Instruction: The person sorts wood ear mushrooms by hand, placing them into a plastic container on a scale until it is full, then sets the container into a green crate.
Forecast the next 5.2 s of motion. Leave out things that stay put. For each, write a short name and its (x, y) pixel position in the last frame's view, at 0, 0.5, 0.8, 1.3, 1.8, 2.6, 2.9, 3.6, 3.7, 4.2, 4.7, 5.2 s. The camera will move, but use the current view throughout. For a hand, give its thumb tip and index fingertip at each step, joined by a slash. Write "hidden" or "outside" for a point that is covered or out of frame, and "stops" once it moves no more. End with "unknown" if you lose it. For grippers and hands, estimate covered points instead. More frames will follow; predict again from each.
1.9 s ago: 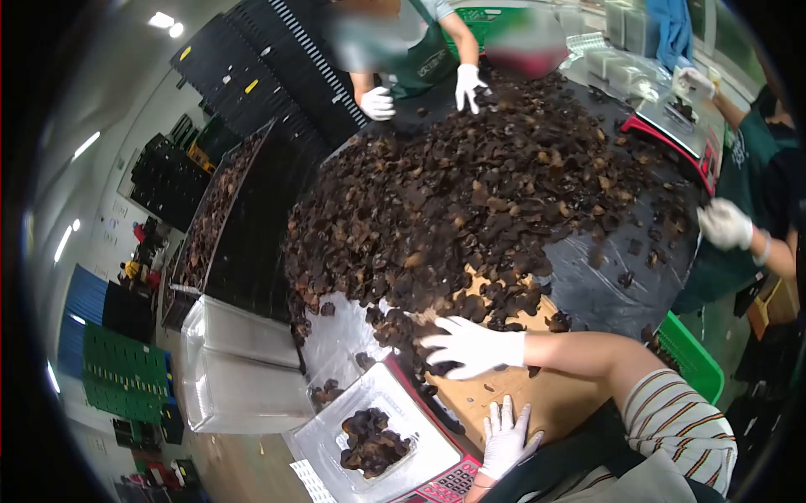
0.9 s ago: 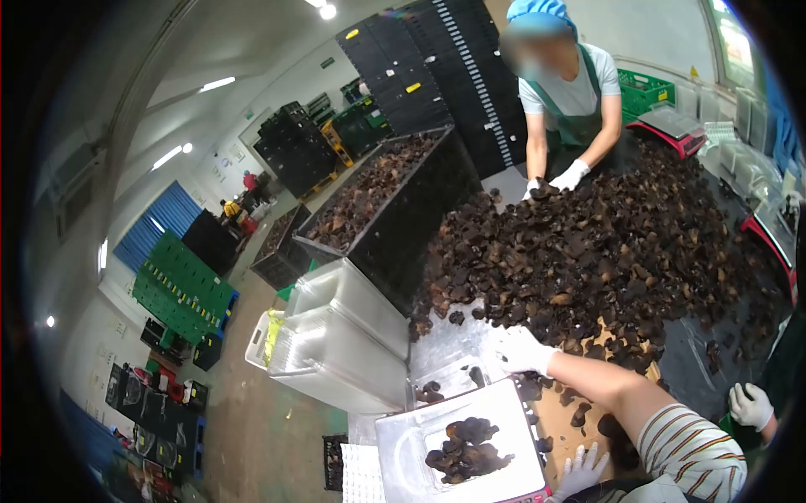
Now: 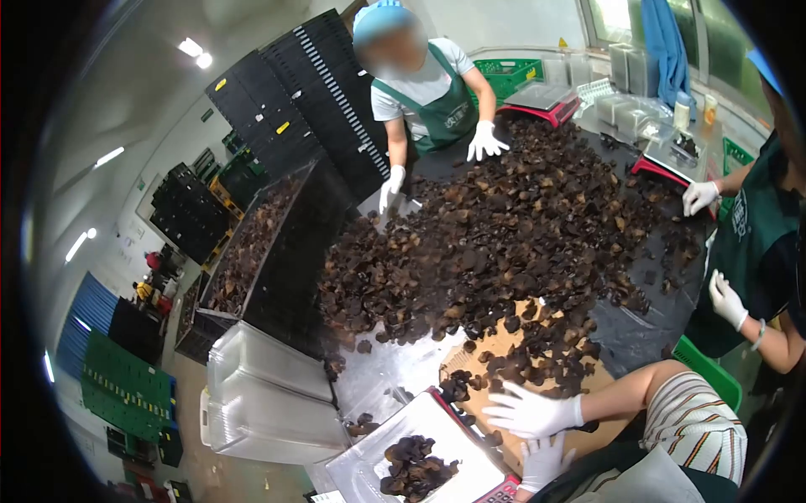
left hand: (572, 454)/(561, 428) (572, 451)/(558, 426) (567, 453)/(555, 431) (569, 453)/(558, 427) (573, 462)/(563, 438) (578, 461)/(566, 438) (576, 461)/(564, 438) (576, 461)/(564, 439) (577, 460)/(566, 438) (575, 460)/(566, 436) (585, 441)/(537, 414) (581, 443)/(535, 415)
right hand: (512, 431)/(492, 421) (493, 323)/(485, 316) (537, 277)/(536, 273) (550, 412)/(535, 409) (570, 310)/(563, 302) (557, 282)/(559, 253) (546, 403)/(525, 380) (546, 392)/(533, 374) (561, 332)/(553, 314) (628, 352)/(621, 344) (567, 411)/(550, 386) (548, 398)/(524, 377)

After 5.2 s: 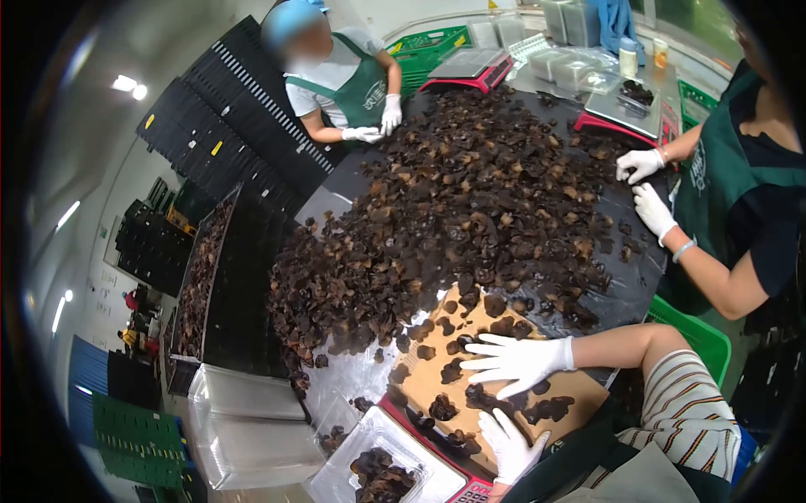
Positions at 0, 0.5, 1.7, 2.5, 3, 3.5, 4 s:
left hand: (548, 433)/(493, 411) (549, 434)/(498, 409) (548, 431)/(509, 404) (551, 431)/(520, 404) (553, 432)/(529, 409) (546, 431)/(519, 402) (522, 431)/(488, 411)
right hand: (500, 397)/(471, 378) (495, 400)/(465, 382) (403, 398)/(388, 387) (476, 421)/(468, 409) (475, 443)/(472, 436) (438, 368)/(432, 355) (466, 347)/(460, 322)

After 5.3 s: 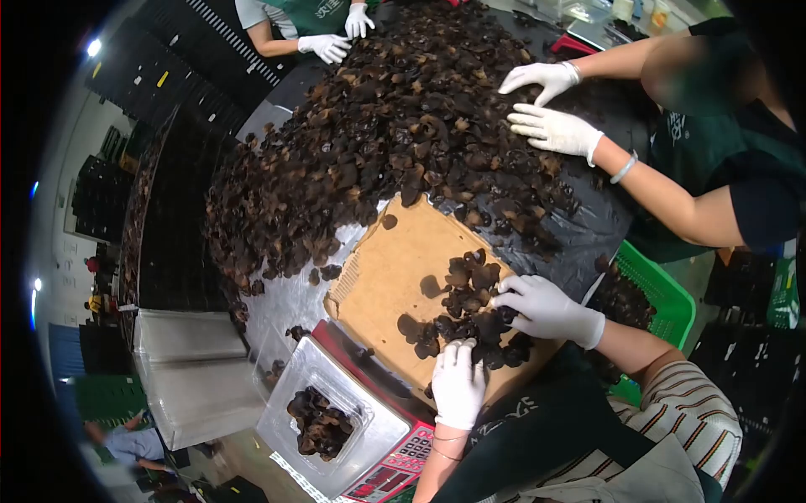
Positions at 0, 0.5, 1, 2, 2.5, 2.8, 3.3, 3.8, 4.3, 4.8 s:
handful of wood ear mushrooms: (458, 334) (459, 357) (449, 366) (466, 358) (457, 357) (472, 340) (465, 345) (482, 387) (420, 454) (288, 448)
small bunch of wood ear mushrooms: hidden hidden hidden hidden hidden hidden hidden (453, 324) (440, 327) (295, 410)
left hand: (480, 360)/(471, 343) (452, 365)/(446, 345) (429, 368)/(436, 354) (457, 375)/(447, 350) (468, 351)/(464, 347) (487, 332)/(484, 311) (459, 338)/(456, 325) (477, 381)/(487, 371) (427, 453)/(435, 446) (293, 441)/(281, 436)
right hand: (510, 316)/(498, 303) (501, 312)/(476, 307) (487, 335)/(471, 330) (484, 358)/(467, 338) (514, 308)/(509, 296) (522, 289)/(512, 288) (498, 274)/(501, 267) (447, 320)/(447, 307) (413, 306)/(410, 329) (305, 414)/(283, 405)

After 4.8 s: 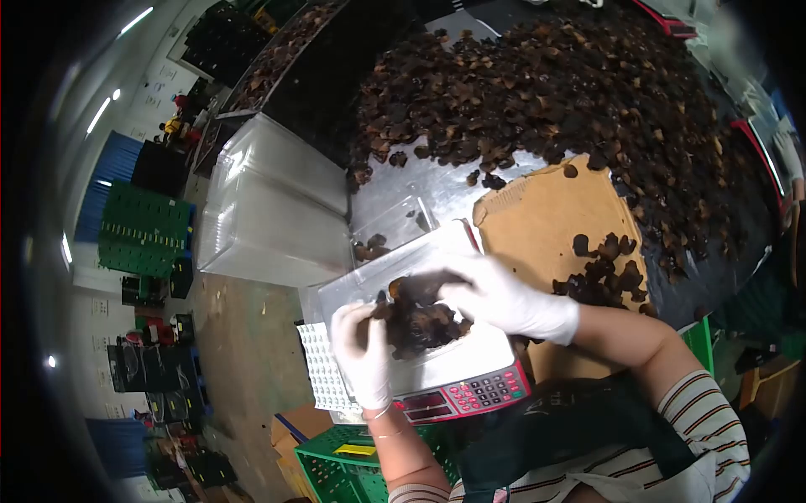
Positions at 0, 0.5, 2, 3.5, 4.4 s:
left hand: (380, 322)/(372, 310) (301, 346)/(310, 314) (555, 338)/(564, 313) (356, 377)/(312, 356) (411, 368)/(343, 308)
right hand: (441, 296)/(418, 275) (539, 268)/(520, 248) (561, 296)/(565, 289) (475, 321)/(447, 284) (524, 304)/(515, 290)

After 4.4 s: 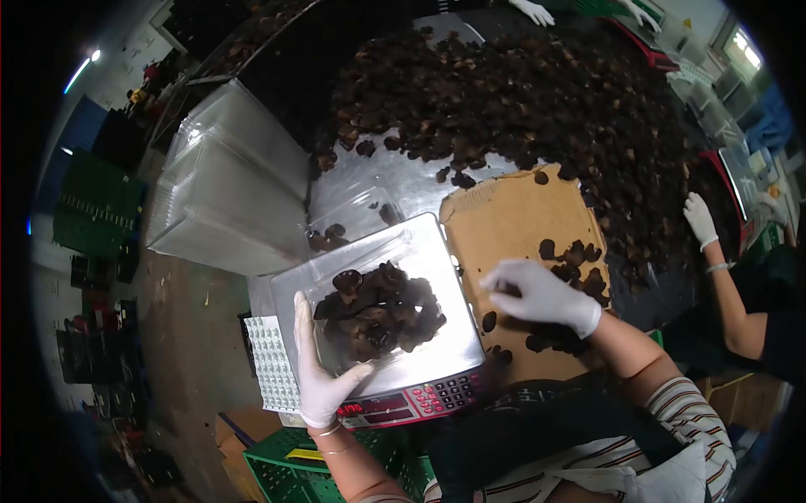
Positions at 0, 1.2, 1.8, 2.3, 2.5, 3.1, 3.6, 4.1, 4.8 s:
clear plastic clamshell container: (375, 312) (375, 312) (386, 304) (393, 318) (401, 326) (448, 372) (249, 467) (380, 487) (353, 462)
left hand: (378, 368)/(303, 299) (381, 361)/(337, 322) (339, 379)/(323, 357) (356, 381)/(348, 364) (369, 390)/(355, 376) (380, 381)/(378, 376) outside outside/(377, 499) (404, 459)/(370, 448)
right hand: (495, 303)/(485, 290) (415, 321)/(389, 262) (405, 209)/(401, 184) (462, 336)/(457, 300) (471, 334)/(459, 311) (475, 313)/(489, 310) (453, 387)/(428, 372) (459, 390)/(440, 377) (467, 393)/(446, 377)

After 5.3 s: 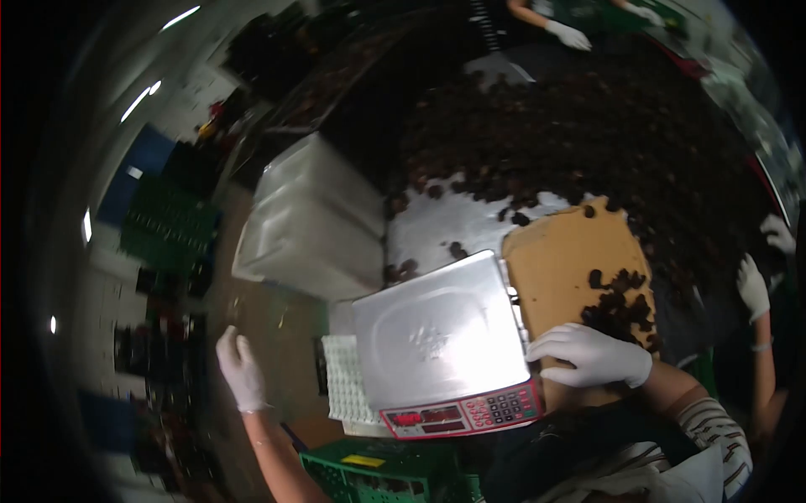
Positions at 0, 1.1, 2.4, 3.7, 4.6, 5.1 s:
clear plastic clamshell container: hidden (245, 190) (467, 346) stops
handful of wood ear mushrooms: hidden hidden (599, 355) (597, 364) (587, 342) (591, 337)
left hand: (239, 338)/(231, 328) (252, 247)/(239, 241) (596, 361)/(602, 340) (588, 343)/(599, 342) (587, 344)/(594, 320) (588, 329)/(593, 316)
right hand: (546, 374)/(533, 357) (640, 302)/(631, 284) (652, 329)/(646, 319) (634, 330)/(624, 307) (617, 292)/(612, 281) (631, 311)/(617, 305)

